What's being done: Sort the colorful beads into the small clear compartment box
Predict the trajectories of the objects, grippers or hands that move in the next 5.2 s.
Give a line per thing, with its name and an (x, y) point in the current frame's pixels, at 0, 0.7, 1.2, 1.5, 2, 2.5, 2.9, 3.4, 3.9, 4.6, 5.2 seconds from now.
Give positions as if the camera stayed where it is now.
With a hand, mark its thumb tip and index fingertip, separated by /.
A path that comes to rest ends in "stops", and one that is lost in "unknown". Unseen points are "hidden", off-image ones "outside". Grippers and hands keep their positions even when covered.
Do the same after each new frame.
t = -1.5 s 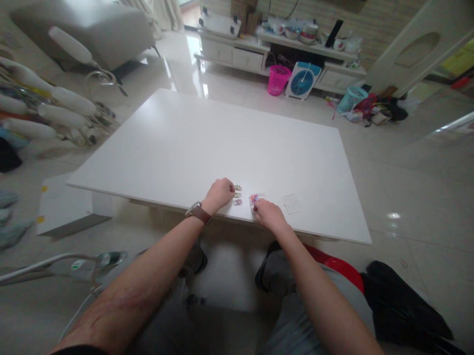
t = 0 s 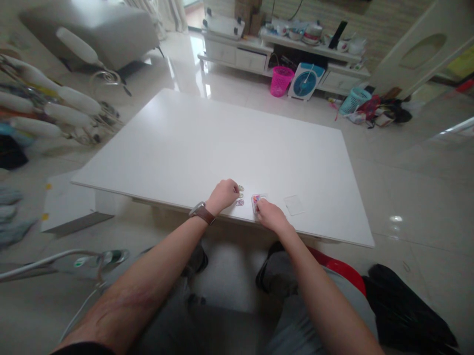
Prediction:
left hand: (235, 194)/(238, 195) (245, 198)/(248, 196) (257, 202)/(255, 201) (255, 197)/(254, 197) (254, 195)/(256, 195) (255, 196)/(255, 197) (256, 196)/(256, 197) (246, 197)/(247, 198) (239, 202)/(237, 204) (232, 199)/(235, 201) (227, 196)/(233, 196)
right hand: (260, 210)/(256, 209) (259, 204)/(259, 206) (255, 200)/(256, 200) (255, 196)/(255, 198) (258, 194)/(259, 192) (256, 194)/(258, 197) (254, 196)/(255, 199) (257, 194)/(255, 196) (257, 196)/(256, 199) (257, 211)/(257, 212) (259, 211)/(258, 214)

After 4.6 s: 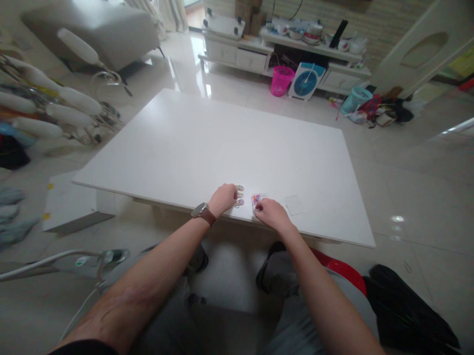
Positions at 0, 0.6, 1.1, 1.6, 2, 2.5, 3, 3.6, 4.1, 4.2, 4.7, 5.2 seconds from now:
red paper clip: hidden hidden hidden (252, 199) (251, 198) (233, 201) stops
left hand: (232, 199)/(235, 201) (228, 196)/(233, 196) (229, 195)/(234, 194) (249, 199)/(252, 197) (249, 200)/(250, 200) (228, 196)/(231, 199) (229, 189)/(232, 191) (254, 213)/(261, 206) (254, 216)/(260, 213) (254, 215)/(260, 213) (255, 217)/(265, 213) (257, 216)/(265, 212)
right hand: (258, 211)/(257, 212) (259, 211)/(259, 214) (260, 210)/(255, 206) (256, 201)/(254, 203) (254, 199)/(254, 200) (257, 198)/(256, 199) (274, 191)/(273, 192) (268, 216)/(266, 211) (271, 218)/(269, 211) (271, 219)/(269, 208) (271, 216)/(266, 200) (271, 213)/(269, 198)

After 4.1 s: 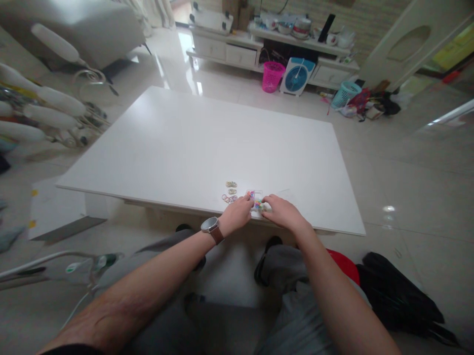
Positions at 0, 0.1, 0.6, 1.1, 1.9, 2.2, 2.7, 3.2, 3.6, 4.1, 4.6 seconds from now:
small clear compartment box: (256, 201) (258, 201) (259, 202) (261, 200) (267, 192) (267, 194) (267, 194) (267, 195) (265, 197) stops
right hand: (264, 212)/(262, 206) (265, 213)/(262, 203) (265, 211)/(259, 195) (264, 208)/(263, 193) (268, 198)/(272, 179) (268, 198)/(270, 181) (267, 199)/(268, 184) (267, 199)/(267, 185) (267, 203)/(266, 189) (265, 206)/(264, 193) (264, 206)/(264, 193)

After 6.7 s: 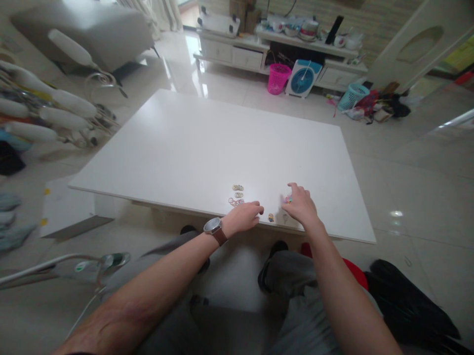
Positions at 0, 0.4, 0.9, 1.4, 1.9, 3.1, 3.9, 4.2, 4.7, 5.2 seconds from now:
small clear compartment box: (286, 200) (284, 201) (280, 199) (279, 198) (278, 199) (262, 209) stops
left hand: (257, 217)/(261, 217) (257, 217)/(261, 217) (257, 217)/(261, 217) (257, 217)/(261, 217) (256, 217)/(261, 217) (239, 197)/(242, 197) (246, 196)/(251, 196) (254, 202)/(259, 203) (256, 204)/(258, 203) (254, 204)/(254, 204)
right hand: (287, 203)/(288, 187) (286, 203)/(285, 188) (281, 203)/(281, 188) (278, 202)/(277, 186) (278, 201)/(277, 186) (269, 219)/(260, 201) (271, 211)/(264, 197) (267, 212)/(261, 199) (268, 214)/(263, 200) (264, 214)/(258, 206)

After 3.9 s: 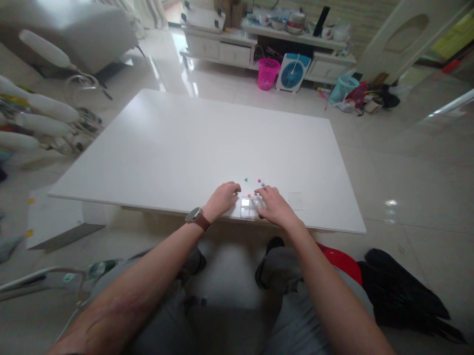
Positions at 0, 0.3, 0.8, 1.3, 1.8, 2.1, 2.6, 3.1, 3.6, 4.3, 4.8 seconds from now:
left hand: (235, 195)/(240, 194) (243, 201)/(248, 201) (245, 202)/(248, 201) (243, 202)/(244, 202) (242, 206)/(243, 205) (242, 205)/(243, 206) (242, 206)/(242, 206) (241, 205)/(242, 206) (241, 205)/(242, 206) (239, 204)/(242, 206) (241, 201)/(245, 195)
right hand: (261, 208)/(254, 195) (257, 209)/(250, 197) (258, 211)/(252, 197) (254, 212)/(248, 204) (253, 215)/(247, 203) (253, 215)/(246, 203) (253, 214)/(248, 206) (252, 212)/(247, 203) (245, 206)/(247, 199) (249, 208)/(247, 198) (247, 205)/(243, 199)

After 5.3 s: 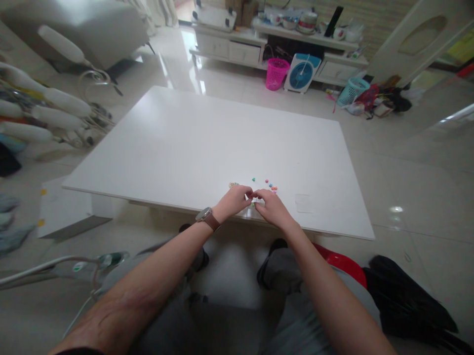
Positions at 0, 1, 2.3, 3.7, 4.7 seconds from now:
left hand: (250, 199)/(253, 200) (249, 218)/(250, 200) stops
right hand: (258, 204)/(251, 200) (253, 201)/(252, 203) (269, 195)/(263, 192) (273, 201)/(268, 200) (266, 202)/(266, 203)

